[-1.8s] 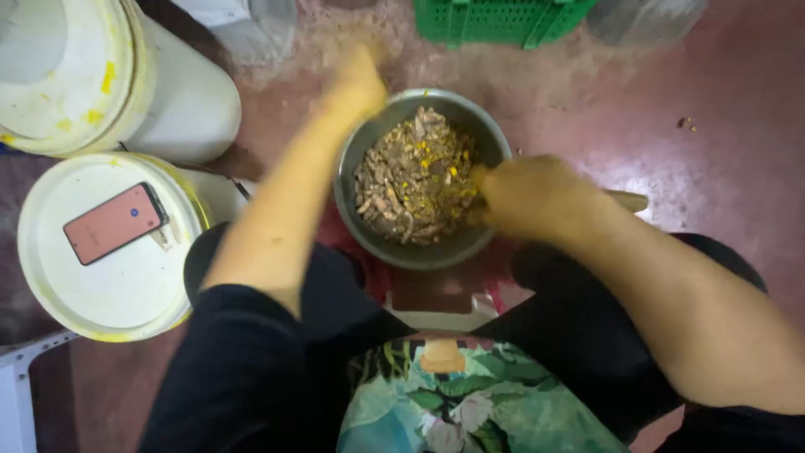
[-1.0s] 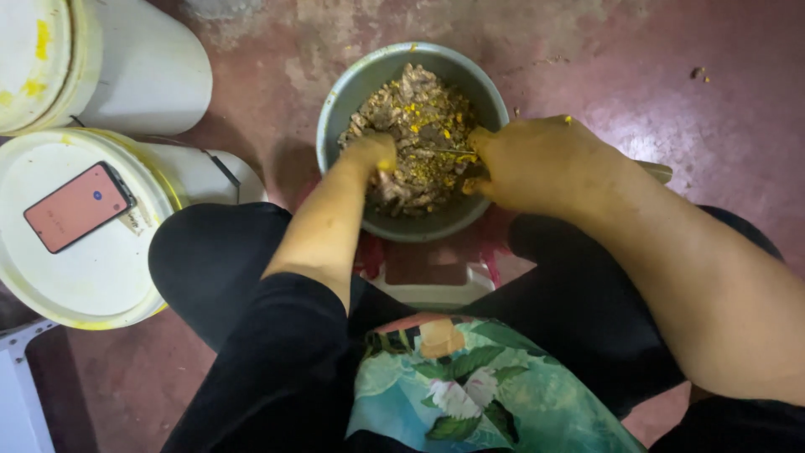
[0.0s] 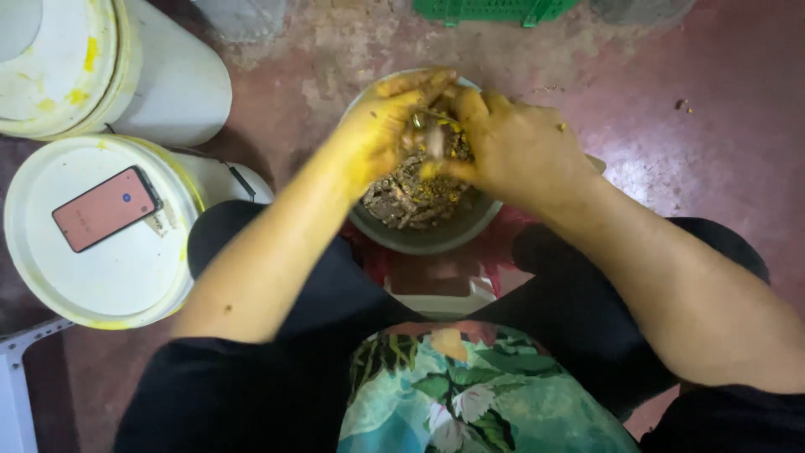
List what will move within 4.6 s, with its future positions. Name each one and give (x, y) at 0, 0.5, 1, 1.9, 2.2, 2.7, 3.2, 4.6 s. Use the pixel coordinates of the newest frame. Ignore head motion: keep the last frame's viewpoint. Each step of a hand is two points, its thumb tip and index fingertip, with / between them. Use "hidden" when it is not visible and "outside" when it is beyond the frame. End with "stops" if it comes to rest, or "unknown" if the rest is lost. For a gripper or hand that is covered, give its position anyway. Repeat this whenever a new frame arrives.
small knife with wooden handle: (453, 121) (436, 91) (440, 128) (415, 147) (430, 130) hidden hidden (412, 126)
turmeric root: (434, 136) (423, 80) (409, 123) (403, 109) (406, 118) (406, 121) (406, 122) (403, 114)
left hand: (445, 81)/(457, 76) (419, 37)/(437, 22) (368, 70)/(432, 82) (322, 69)/(423, 71) (328, 71)/(431, 75) (323, 72)/(432, 81) (326, 76)/(431, 77) (318, 58)/(426, 57)
right hand: (427, 169)/(466, 95) (438, 116)/(453, 116) (435, 150)/(446, 137) (416, 163)/(427, 150) (436, 160)/(443, 148) (430, 155)/(446, 147) (443, 166)/(444, 151) (443, 147)/(433, 136)

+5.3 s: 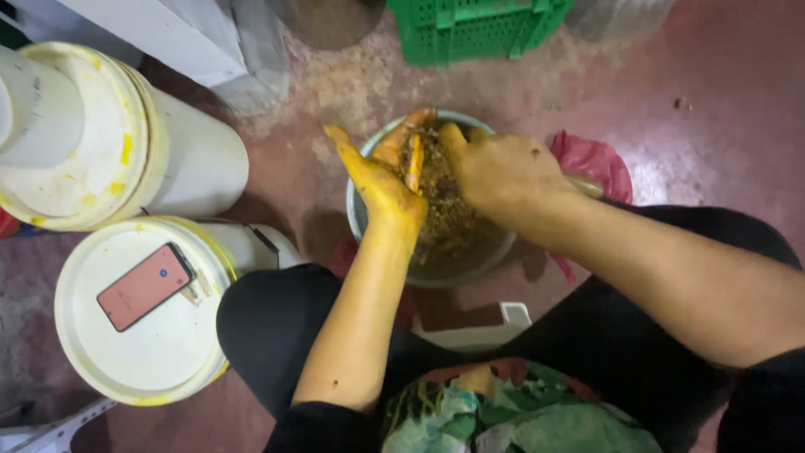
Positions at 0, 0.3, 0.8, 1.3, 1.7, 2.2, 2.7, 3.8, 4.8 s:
small knife with wooden handle: (425, 169) (426, 170) (426, 171) (430, 166) (433, 161) (437, 156) (439, 153) (429, 158) (420, 177)
turmeric root: (414, 161) (412, 154) (408, 144) (419, 148) (416, 149) (407, 149) (409, 161) stops
left hand: (329, 130)/(421, 109) (319, 122)/(420, 102) (322, 123)/(409, 99) (346, 116)/(437, 100) (339, 129)/(424, 108) (328, 134)/(411, 114) (342, 137)/(419, 117) (363, 126)/(435, 114) (343, 142)/(406, 126)
right hand: (471, 156)/(456, 141) (466, 162)/(455, 146) (450, 188)/(447, 179) (455, 166)/(455, 149) (466, 172)/(449, 142) (467, 182)/(447, 164) (445, 164)/(445, 128) (430, 167)/(449, 177) (442, 195)/(448, 192)

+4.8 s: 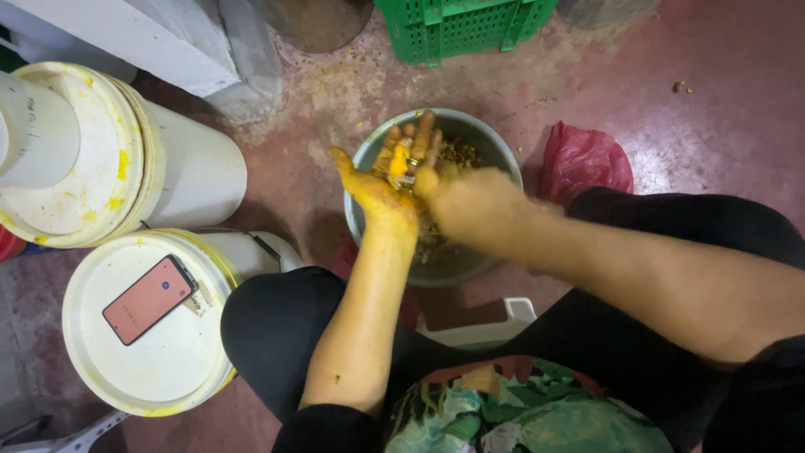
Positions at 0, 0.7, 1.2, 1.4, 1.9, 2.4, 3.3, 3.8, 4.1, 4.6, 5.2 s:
small knife with wooden handle: (413, 180) (436, 129) (436, 122) (424, 122) (420, 169) (435, 142) (421, 190) (426, 149) (425, 138) (433, 131) (447, 127)
turmeric root: (400, 162) (402, 149) (409, 148) (410, 154) (402, 153) (405, 155) (405, 156) (401, 153) (422, 154) (418, 152) (420, 147)
left hand: (334, 149)/(396, 130) (319, 139)/(398, 108) (332, 138)/(408, 107) (328, 134)/(412, 105) (334, 142)/(403, 116) (334, 140)/(404, 114) (327, 141)/(407, 121) (330, 137)/(404, 112) (351, 133)/(431, 94) (339, 123)/(431, 96) (368, 130)/(427, 97)
right hand: (436, 197)/(442, 194) (406, 139)/(411, 138) (399, 129)/(423, 133) (432, 137)/(443, 131) (438, 190)/(447, 177) (442, 162)/(460, 161) (438, 209)/(455, 222) (432, 172)/(447, 158) (433, 157)/(452, 148) (444, 151)/(448, 111) (422, 152)/(430, 155)

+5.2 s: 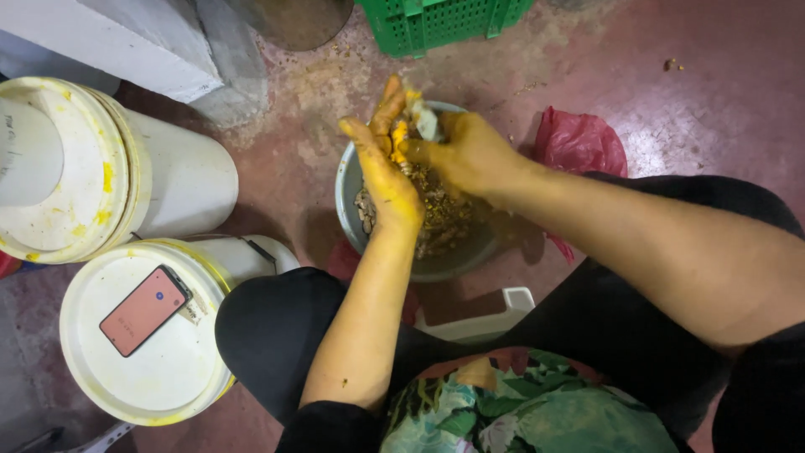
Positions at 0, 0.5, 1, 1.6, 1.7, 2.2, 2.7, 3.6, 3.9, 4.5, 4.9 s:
small knife with wooden handle: (426, 122) (416, 111) (416, 136) (409, 167) (408, 172) (409, 165) (406, 172) (403, 174) (405, 167) (406, 160) (393, 170)
turmeric root: (400, 145) (388, 139) (390, 144) (392, 147) (395, 147) (397, 148) (387, 151) (386, 143) (391, 147) (388, 149) (378, 147)
left hand: (344, 130)/(405, 93) (301, 131)/(385, 95) (302, 136)/(390, 95) (312, 135)/(401, 99) (313, 136)/(400, 101) (325, 136)/(401, 107) (309, 142)/(385, 110) (310, 137)/(382, 100) (305, 138)/(389, 101) (300, 138)/(391, 106) (287, 138)/(383, 99)
right hand: (403, 149)/(412, 152) (418, 122)/(436, 132) (433, 163)/(444, 150) (436, 188)/(447, 194) (429, 185)/(435, 183) (432, 185)/(441, 189) (424, 189)/(436, 179) (410, 197)/(429, 188) (414, 184)/(426, 145) (413, 180)/(429, 169) (403, 197)/(421, 181)

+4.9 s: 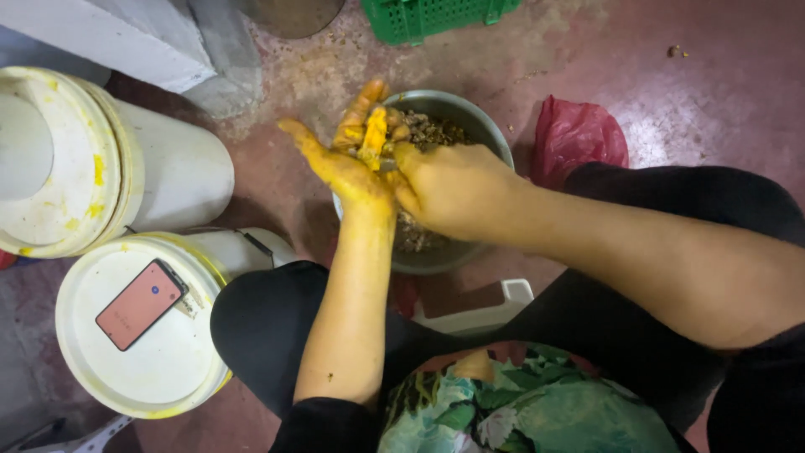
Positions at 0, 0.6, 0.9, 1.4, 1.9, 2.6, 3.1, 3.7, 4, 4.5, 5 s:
small knife with wooden handle: (389, 161) (401, 145) (407, 141) (405, 128) (405, 145) (402, 125) (416, 106) (410, 140) (408, 167) stops
turmeric root: (374, 137) (379, 138) (381, 138) (386, 130) (391, 143) (398, 141) (402, 128) (396, 148) (393, 148) (389, 145) (385, 147)
left hand: (279, 128)/(378, 87) (332, 95)/(387, 114) (333, 91)/(376, 124) (358, 89)/(382, 127) (361, 85)/(383, 135) (372, 91)/(383, 120) (379, 98)/(391, 78) (382, 89)/(406, 108) (373, 90)/(405, 102) (366, 92)/(395, 103) (353, 83)/(383, 134)
right hand: (399, 188)/(418, 172) (378, 173)/(398, 128) (390, 165)/(410, 136) (388, 159)/(419, 124) (397, 169)/(414, 132) (394, 185)/(420, 121) (409, 169)/(441, 113) (409, 196)/(409, 123) (406, 188)/(433, 153) (403, 181)/(432, 155) (398, 206)/(414, 148)

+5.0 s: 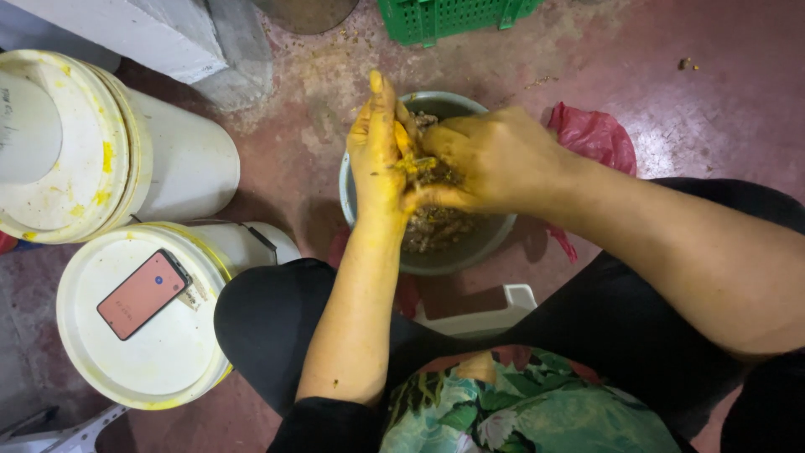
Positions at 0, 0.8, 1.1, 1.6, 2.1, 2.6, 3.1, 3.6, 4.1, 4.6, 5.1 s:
small knife with wooden handle: (424, 164) (426, 143) (430, 129) (431, 134) (429, 133) (426, 145) (425, 155) (423, 180) (428, 155) (436, 129) (426, 146)
turmeric root: (405, 145) (418, 153) (417, 145) (414, 137) (412, 144) (414, 158) (411, 155) (408, 151) (412, 150) (424, 144) (419, 152)
left hand: (377, 78)/(403, 131) (416, 98)/(418, 109) (383, 99)/(402, 128) (376, 95)/(405, 113) (387, 89)/(392, 114) (381, 84)/(395, 132) (356, 87)/(404, 131) (357, 86)/(405, 129) (365, 83)/(410, 131) (387, 85)/(419, 119) (386, 88)/(410, 122)
right hand: (414, 205)/(432, 146) (427, 176)/(445, 132) (417, 187)/(439, 127) (416, 179)/(430, 127) (419, 185)/(451, 124) (421, 194)/(456, 141) (417, 202)/(448, 142) (429, 180)/(454, 163) (420, 204)/(449, 141) (426, 184)/(455, 124) (420, 187)/(427, 125)

